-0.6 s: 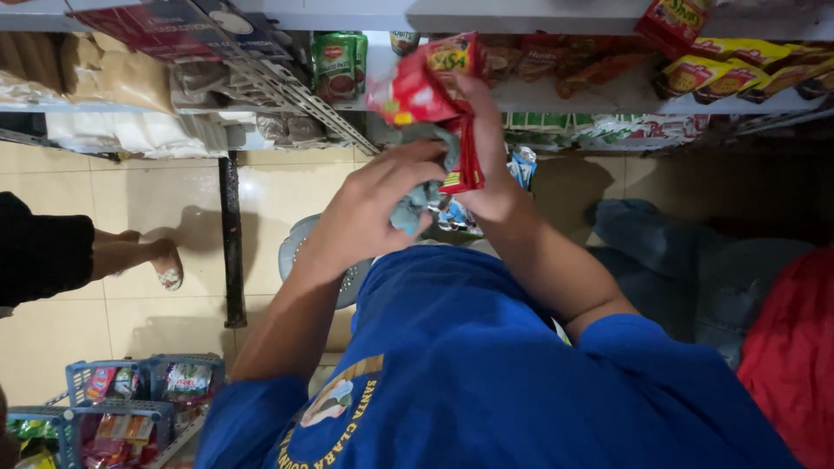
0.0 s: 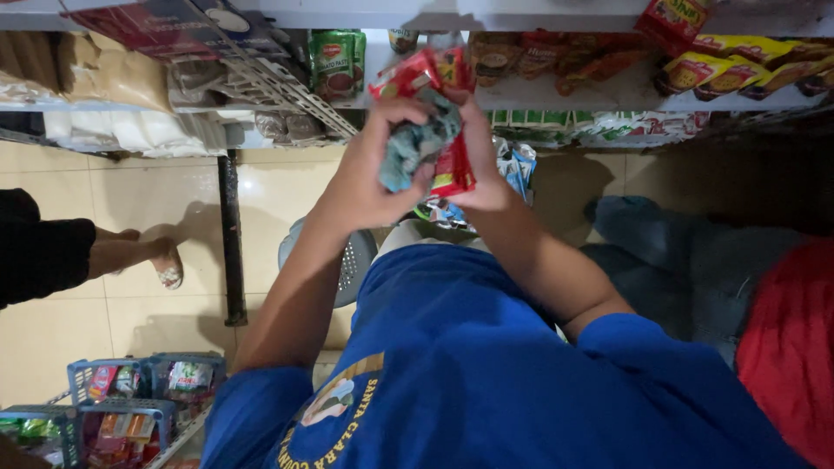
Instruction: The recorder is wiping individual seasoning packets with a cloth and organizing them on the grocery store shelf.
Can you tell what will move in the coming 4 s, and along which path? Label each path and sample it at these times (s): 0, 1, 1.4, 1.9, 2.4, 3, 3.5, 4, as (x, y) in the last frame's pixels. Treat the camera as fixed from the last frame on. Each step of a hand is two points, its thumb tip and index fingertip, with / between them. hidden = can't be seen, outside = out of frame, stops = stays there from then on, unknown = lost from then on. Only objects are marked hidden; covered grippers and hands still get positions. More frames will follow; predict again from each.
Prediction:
bundle of red seasoning packets: (437, 107) (461, 101) (467, 81) (444, 91) (451, 90) (442, 116) (463, 82) (444, 76)
blue-grey wiping cloth: (414, 143) (412, 181) (412, 195) (416, 153) (435, 151) (384, 109) (446, 197) (404, 155)
left hand: (429, 161)/(420, 111) (422, 200)/(427, 147) (432, 208)/(425, 160) (429, 160)/(420, 109) (430, 161)/(438, 120) (404, 118)/(386, 82) (455, 206)/(460, 167) (424, 161)/(407, 120)
right hand: (452, 90)/(426, 90) (476, 70)/(454, 66) (456, 86)/(462, 54) (456, 91)/(436, 72) (460, 100)/(458, 70) (454, 88)/(423, 83) (448, 93)/(453, 55) (467, 46)/(446, 42)

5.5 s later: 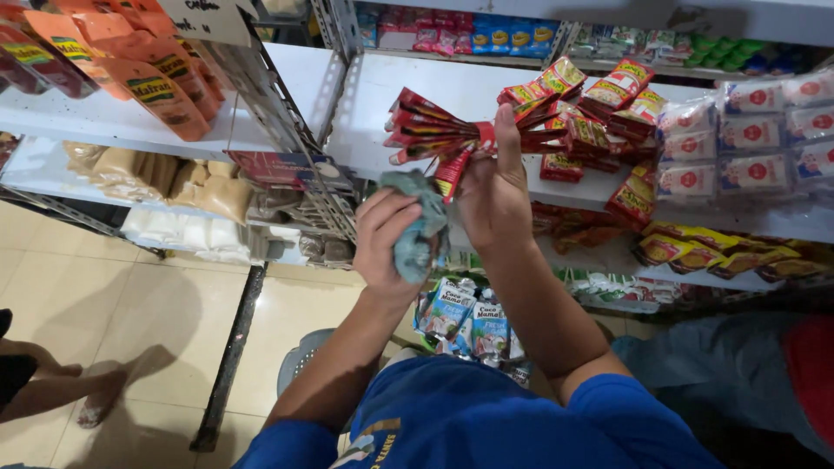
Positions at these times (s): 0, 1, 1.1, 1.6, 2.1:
bundle of red seasoning packets: (480, 133) (606, 156) (699, 95) outside outside
blue-grey wiping cloth: (418, 228) (376, 223) (375, 232) (403, 258) (423, 281)
left hand: (442, 231)/(419, 206) (387, 208)/(375, 189) (383, 220)/(371, 202) (412, 258)/(407, 232) (429, 291)/(428, 263)
right hand: (503, 136)/(487, 115) (673, 101)/(606, 106) (716, 57)/(722, 16) outside (564, 7)/outside

